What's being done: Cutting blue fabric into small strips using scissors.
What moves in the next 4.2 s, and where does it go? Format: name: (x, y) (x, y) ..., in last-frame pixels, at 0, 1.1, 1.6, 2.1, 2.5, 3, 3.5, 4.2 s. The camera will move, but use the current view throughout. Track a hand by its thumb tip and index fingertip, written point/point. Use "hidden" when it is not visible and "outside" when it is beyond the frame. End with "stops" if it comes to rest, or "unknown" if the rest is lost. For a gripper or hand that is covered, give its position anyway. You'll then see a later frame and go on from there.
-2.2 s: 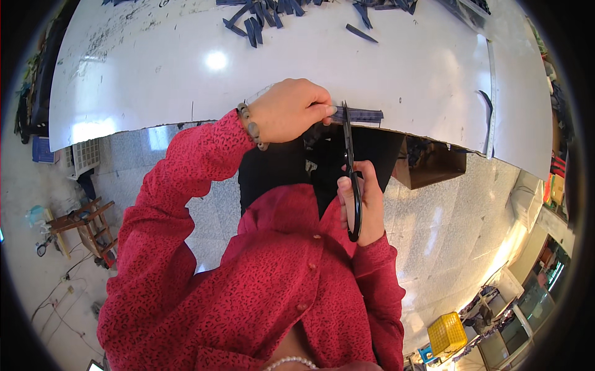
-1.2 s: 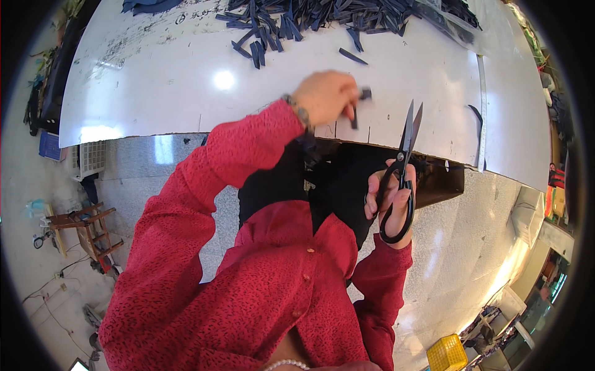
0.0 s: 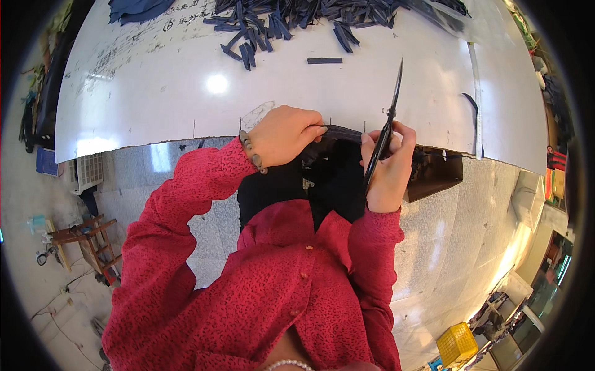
black-handled scissors: (386, 130) (348, 180) (341, 193) (337, 178) (338, 178) (370, 172) (419, 150) (413, 140)
bunch of long blue fabric strips: (338, 133) (334, 131) (336, 130) (335, 131) (328, 129) (334, 123) (373, 138) (353, 145)
left hand: (322, 132)/(316, 135) (320, 129)/(313, 137) (321, 128)/(315, 138) (322, 129)/(317, 136) (321, 127)/(315, 134) (330, 124)/(324, 136) (368, 134)/(362, 145) (336, 145)/(335, 152)
right hand: (367, 139)/(391, 128) (338, 186)/(342, 178) (337, 201)/(332, 192) (326, 181)/(329, 181) (325, 179)/(330, 184) (362, 189)/(356, 166) (383, 153)/(404, 135) (374, 149)/(398, 128)

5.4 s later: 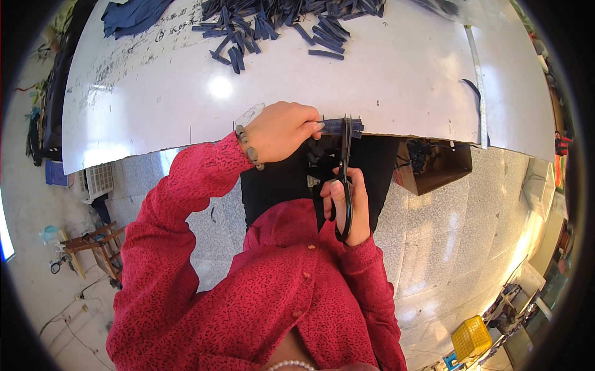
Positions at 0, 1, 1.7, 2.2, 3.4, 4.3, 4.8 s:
black-handled scissors: (343, 176) (347, 178) (333, 178) (334, 174) (342, 155) (429, 143) (405, 142)
bunch of long blue fabric strips: (335, 127) (331, 128) (332, 128) (329, 127) (316, 108) (372, 125) (363, 150)
left hand: (317, 125)/(311, 134) (317, 124)/(310, 127) (317, 125)/(311, 131) (318, 125)/(312, 132) (313, 109)/(305, 116) (368, 120)/(366, 129) (358, 151)/(356, 159)
right hand: (334, 179)/(334, 173) (338, 183)/(337, 175) (321, 183)/(323, 177) (320, 178)/(324, 182) (328, 159)/(338, 165) (391, 154)/(412, 126) (367, 156)/(387, 132)

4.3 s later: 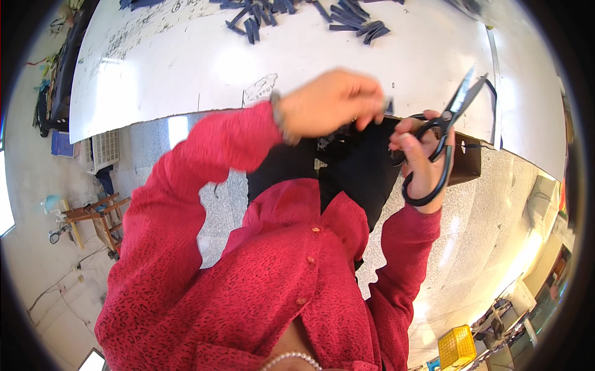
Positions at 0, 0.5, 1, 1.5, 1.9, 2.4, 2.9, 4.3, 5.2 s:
black-handled scissors: (443, 132) (418, 128) (412, 126) (412, 124) (413, 126) (412, 128) (420, 128) (350, 169) (344, 151)
bunch of long blue fabric strips: (386, 106) (375, 131) (369, 136) (371, 133) (370, 127) (371, 134) (357, 121) (347, 105) (346, 106)
left hand: (382, 100)/(380, 110) (370, 131)/(367, 139) (361, 135)/(358, 138) (365, 133)/(360, 135) (364, 125)/(362, 140) (363, 130)/(364, 146) (335, 113)/(335, 124) (328, 102)/(326, 107) (330, 103)/(328, 109)
right hand: (403, 138)/(426, 113) (378, 137)/(401, 116) (377, 137)/(397, 115) (379, 134)/(398, 111) (370, 136)/(399, 114) (371, 139)/(394, 115) (381, 128)/(406, 113) (344, 183)/(341, 168) (331, 153)/(334, 157)

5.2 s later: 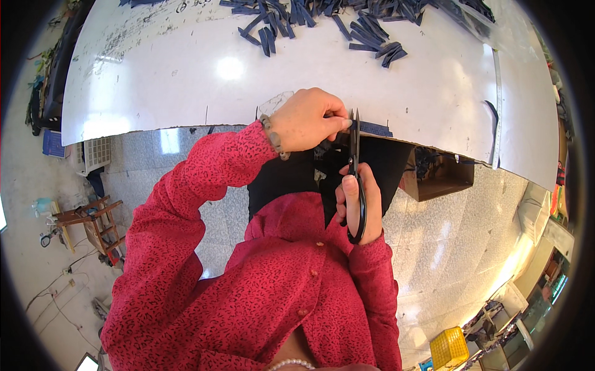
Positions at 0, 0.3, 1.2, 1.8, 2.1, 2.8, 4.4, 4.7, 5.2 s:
black-handled scissors: (355, 173) (356, 171) (429, 173) (423, 154) (427, 147) (397, 178) (358, 169) (364, 184) (437, 164)
bunch of long blue fabric strips: (359, 126) (353, 122) (333, 132) (383, 152) (368, 140) (360, 123) (350, 118) (346, 107) (388, 133)
left hand: (344, 123)/(340, 128) (345, 122)/(339, 127) (382, 79)/(382, 86) (376, 150)/(375, 158) (345, 136)/(342, 143) (341, 122)/(336, 122) (343, 119)/(340, 122) (341, 110)/(340, 113) (382, 127)/(380, 133)
right hand: (344, 175)/(344, 177) (342, 169)/(347, 180) (409, 171)/(414, 152) (388, 155)/(411, 137) (397, 147)/(419, 133) (385, 191)/(389, 167) (342, 166)/(347, 176) (363, 189)/(355, 181) (407, 156)/(425, 143)

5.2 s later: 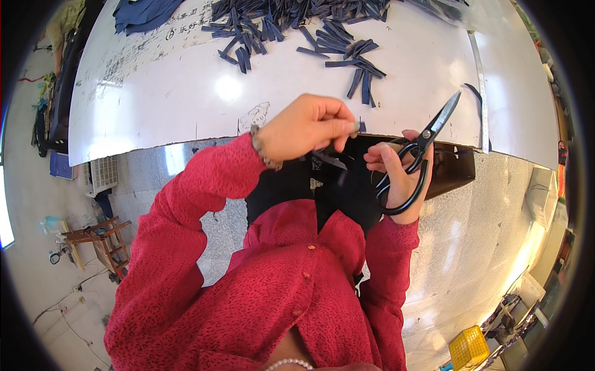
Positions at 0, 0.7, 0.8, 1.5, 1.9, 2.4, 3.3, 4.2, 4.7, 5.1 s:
black-handled scissors: (416, 152) (407, 134) (407, 133) (388, 163) (350, 189) (336, 189) (337, 172) (412, 140) (406, 136) (402, 131)
bunch of long blue fabric strips: (359, 128) (344, 137) (344, 135) (332, 124) (334, 124) (331, 125) (323, 124) (358, 125) (351, 138) (341, 133)
left hand: (351, 123)/(352, 130) (321, 137)/(324, 142) (320, 135)/(322, 140) (310, 125)/(310, 125) (310, 125)/(309, 126) (312, 125)/(311, 130) (313, 125)/(312, 128) (347, 123)/(350, 129) (333, 137)/(335, 142) (318, 130)/(316, 139)
right hand: (383, 149)/(402, 134) (373, 139)/(396, 122) (374, 138)/(397, 122) (377, 173)/(387, 151) (338, 212)/(344, 188) (328, 203)/(330, 192) (319, 173)/(328, 181) (367, 149)/(396, 124) (364, 141)/(387, 121) (369, 136)/(391, 120)

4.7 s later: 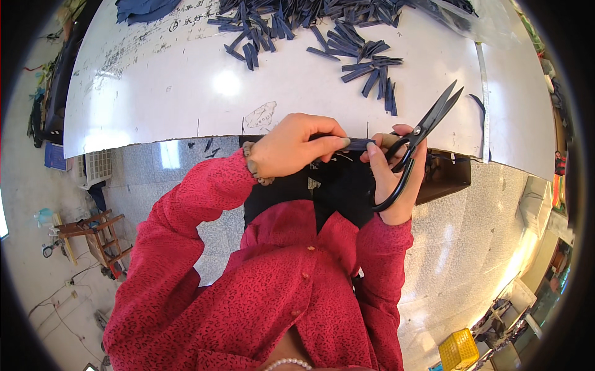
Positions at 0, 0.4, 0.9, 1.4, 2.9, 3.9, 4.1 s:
black-handled scissors: (412, 145) (408, 140) (396, 132) (386, 179) (339, 178) (397, 177) (412, 174)
bunch of long blue fabric strips: (358, 144) (348, 138) (344, 135) (339, 131) (338, 132) (354, 140) (317, 121)
left hand: (341, 142)/(342, 147) (325, 134)/(322, 142) (325, 136)/(325, 135) (320, 131)/(316, 138) (324, 133)/(317, 138) (349, 137)/(346, 143) (350, 70)/(348, 78)
right hand: (371, 147)/(395, 129) (376, 142)/(398, 128) (374, 138)/(396, 124) (379, 196)/(377, 171) (320, 185)/(334, 183) (398, 193)/(381, 171) (414, 183)/(398, 163)

